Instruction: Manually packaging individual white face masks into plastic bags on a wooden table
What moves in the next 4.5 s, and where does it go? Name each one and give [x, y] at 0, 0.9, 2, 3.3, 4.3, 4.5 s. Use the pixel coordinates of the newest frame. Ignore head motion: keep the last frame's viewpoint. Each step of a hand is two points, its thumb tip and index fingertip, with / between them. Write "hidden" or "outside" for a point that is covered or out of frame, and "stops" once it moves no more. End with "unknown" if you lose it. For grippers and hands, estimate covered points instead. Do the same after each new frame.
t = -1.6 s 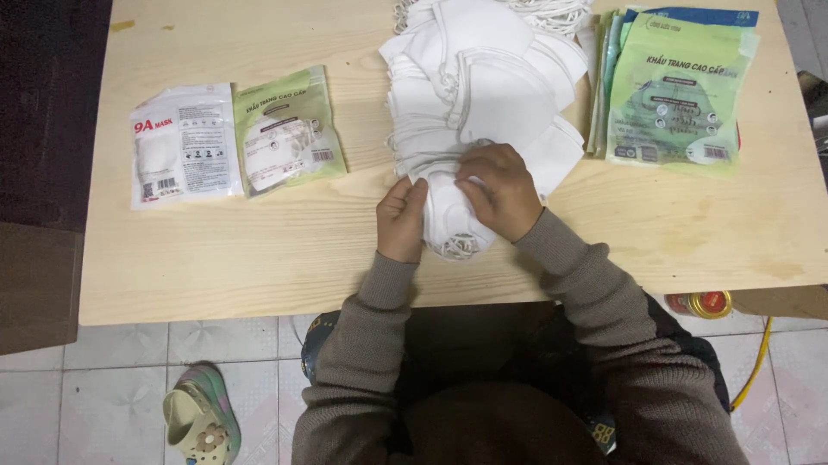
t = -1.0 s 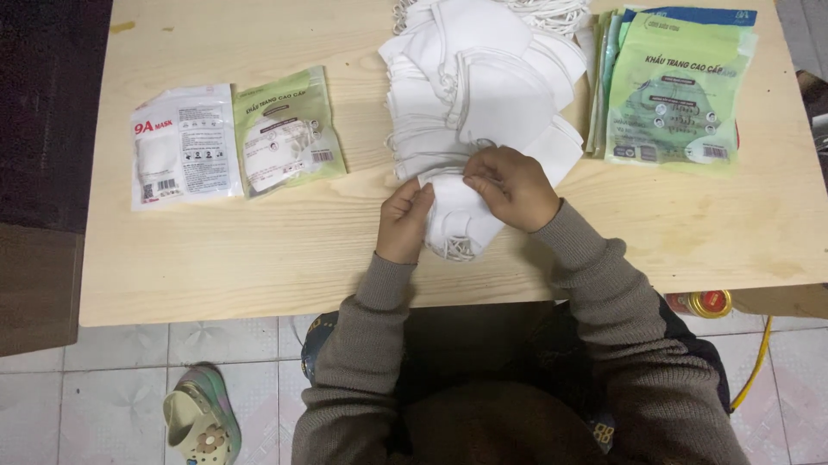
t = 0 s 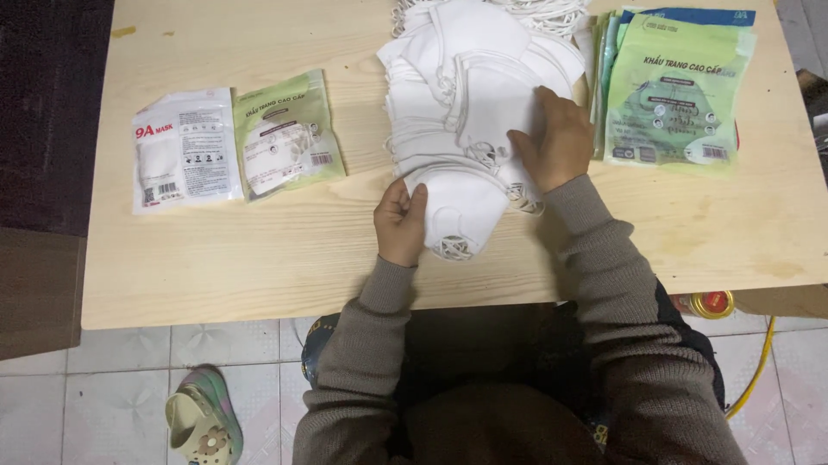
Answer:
white face mask: [505, 110] [465, 202] [463, 203] hidden hidden hidden
white face mask: hidden [504, 101] [506, 102] [463, 199] [456, 208] hidden
white face mask: hidden hidden hidden [502, 96] [497, 147] [467, 187]
right hand: [515, 134]/[539, 89] [491, 170]/[489, 166] [545, 114]/[549, 119] [487, 154]/[490, 139] [529, 125]/[534, 116] [497, 162]/[498, 151]

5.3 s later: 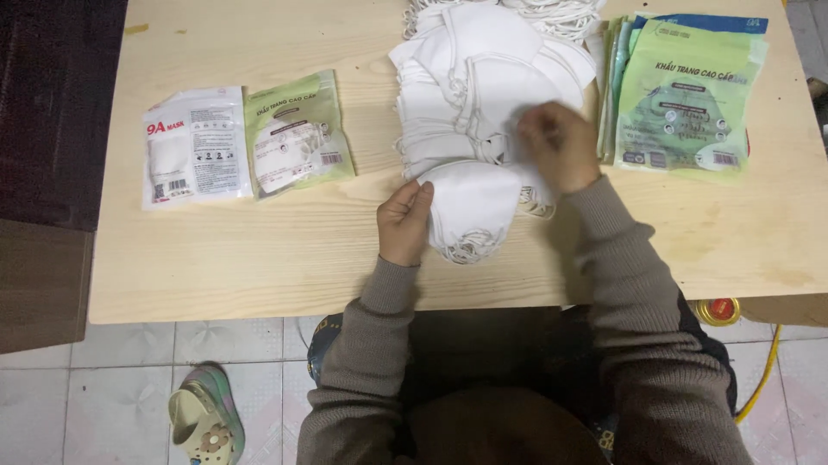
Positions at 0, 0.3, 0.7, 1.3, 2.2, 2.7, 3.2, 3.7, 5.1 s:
white face mask: [510, 97] [508, 99] [513, 106] [480, 201] [476, 203] [476, 204] [475, 205] [474, 206] hidden
white face mask: hidden hidden hidden [509, 99] [509, 99] [506, 101] [517, 121] [521, 115] [478, 207]
right hand: [514, 122]/[517, 119] [526, 108]/[548, 95] [557, 93]/[562, 96] [508, 172]/[509, 161] [530, 116]/[535, 94] [526, 114]/[536, 93] [541, 107]/[556, 100] [548, 99]/[551, 91] [509, 114]/[527, 74]

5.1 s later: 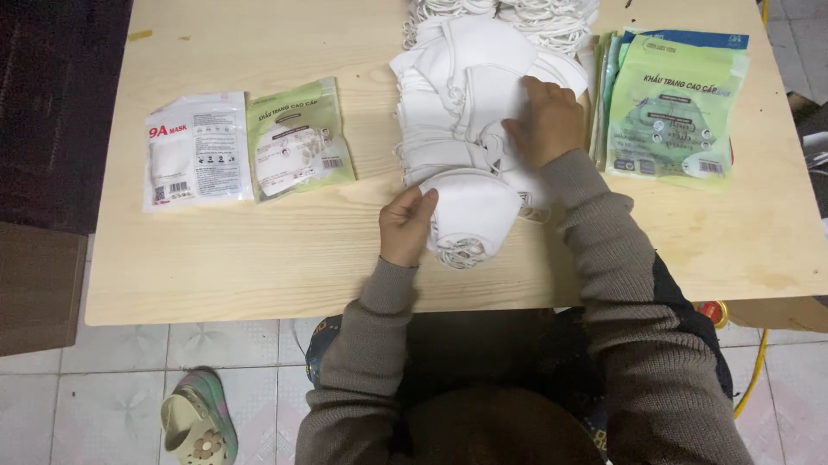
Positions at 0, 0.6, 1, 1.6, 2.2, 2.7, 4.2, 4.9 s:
white face mask: [495, 101] [497, 100] [504, 115] [475, 211] [475, 215] [477, 215] hidden hidden
white face mask: hidden hidden hidden [496, 103] [496, 103] [491, 108] [476, 210] [484, 217]
left hand: [435, 193]/[438, 186] [438, 194]/[439, 200] [433, 196]/[419, 217] [431, 195]/[434, 192] [435, 196]/[416, 220] [436, 199]/[424, 210] [442, 199]/[432, 183] [447, 209]/[456, 203]
right hand: [504, 121]/[522, 83] [507, 119]/[530, 79] [539, 94]/[545, 93] [492, 186]/[496, 179] [508, 113]/[520, 86] [529, 103]/[530, 102] [493, 183]/[494, 179] [499, 120]/[510, 95]

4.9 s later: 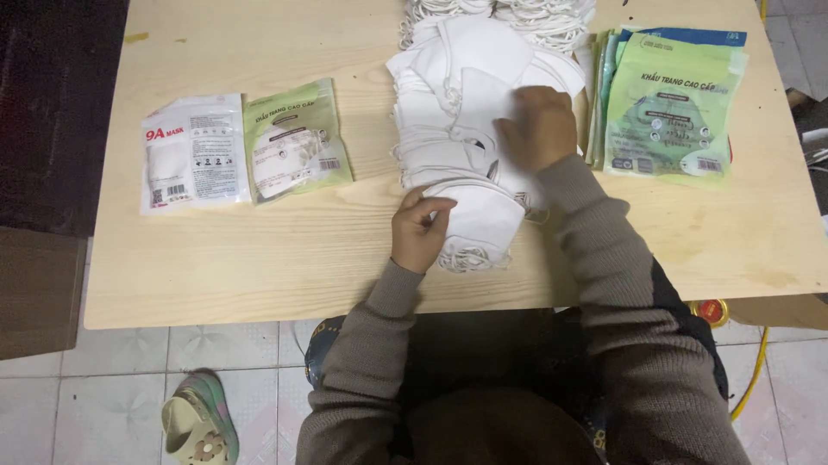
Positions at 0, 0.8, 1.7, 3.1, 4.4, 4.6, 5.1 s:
white face mask: [489, 106] [480, 201] [476, 211] hidden hidden hidden hidden
white face mask: [489, 52] [489, 52] [475, 55] [477, 214] [484, 207] [483, 208] [472, 214]
white face mask: hidden hidden hidden [466, 69] [452, 62] [457, 66] [504, 122]
left hand: [446, 209]/[455, 203] [437, 196]/[445, 203] [436, 197]/[419, 224] [432, 197]/[441, 202] [442, 199]/[442, 191] [443, 200]/[443, 192] [435, 195]/[440, 206]
right hand: [498, 119]/[509, 94] [499, 180]/[504, 179] [504, 45]/[510, 32] [492, 188]/[491, 180] [473, 65]/[488, 11] [483, 52]/[490, 33] [549, 111]/[559, 95]

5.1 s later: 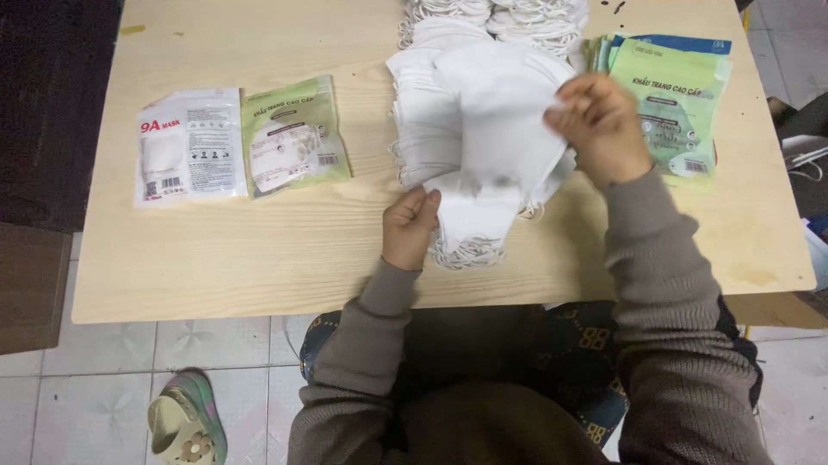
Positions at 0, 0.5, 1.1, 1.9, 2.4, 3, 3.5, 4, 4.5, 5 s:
white face mask: [507, 123] [482, 194] [518, 189] [482, 209] [483, 207] [480, 214] hidden hidden hidden hidden
white face mask: hidden [483, 75] [483, 75] [483, 75] [480, 74] [526, 105] [487, 198] [505, 184] [489, 204] [487, 202]
left hand: [436, 195]/[440, 205] [428, 192]/[440, 186] [426, 199]/[433, 196] [432, 201]/[437, 197] [444, 200]/[441, 178] [442, 202]/[449, 194] [430, 189]/[445, 184] [427, 194]/[439, 193] [429, 191]/[440, 197] [440, 194]/[443, 190]
right hand: [550, 113]/[560, 98] [514, 179]/[521, 168] [553, 162]/[564, 153] [527, 125]/[524, 126] [503, 74]/[518, 28] [571, 89]/[580, 72] [522, 181]/[528, 173] [541, 165]/[547, 159] [524, 184]/[525, 175] [531, 165]/[530, 163]

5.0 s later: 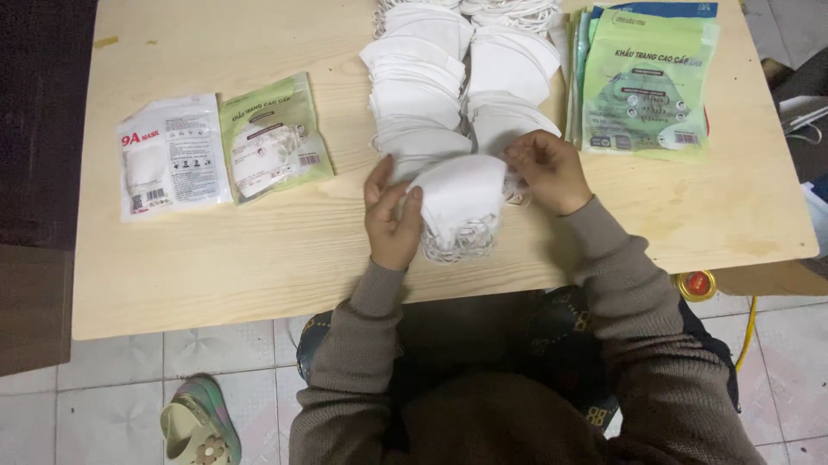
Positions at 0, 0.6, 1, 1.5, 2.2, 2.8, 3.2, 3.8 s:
stack of white face masks: [459, 217] [448, 223] [446, 226] [434, 228] [482, 65] [481, 96] [487, 100] [487, 100]
small bunch of white face masks: hidden [364, 164] [316, 167] [317, 168] [334, 167] [404, 185] [454, 209] [453, 210]
white face mask: hidden hidden hidden hidden hidden hidden [480, 125] [494, 146]
left hand: [416, 188]/[419, 184] [316, 185]/[323, 177] [272, 194]/[276, 186] [272, 191]/[277, 185] [289, 186]/[299, 191] [357, 183]/[360, 177] [416, 186]/[425, 177] [422, 195]/[430, 179]
right hand: [509, 151]/[508, 149] [467, 226]/[479, 180] [465, 228]/[474, 184] [438, 236]/[452, 172] [485, 81]/outside [462, 159]/[479, 75] [493, 137]/[503, 95] [513, 121]/[512, 125]

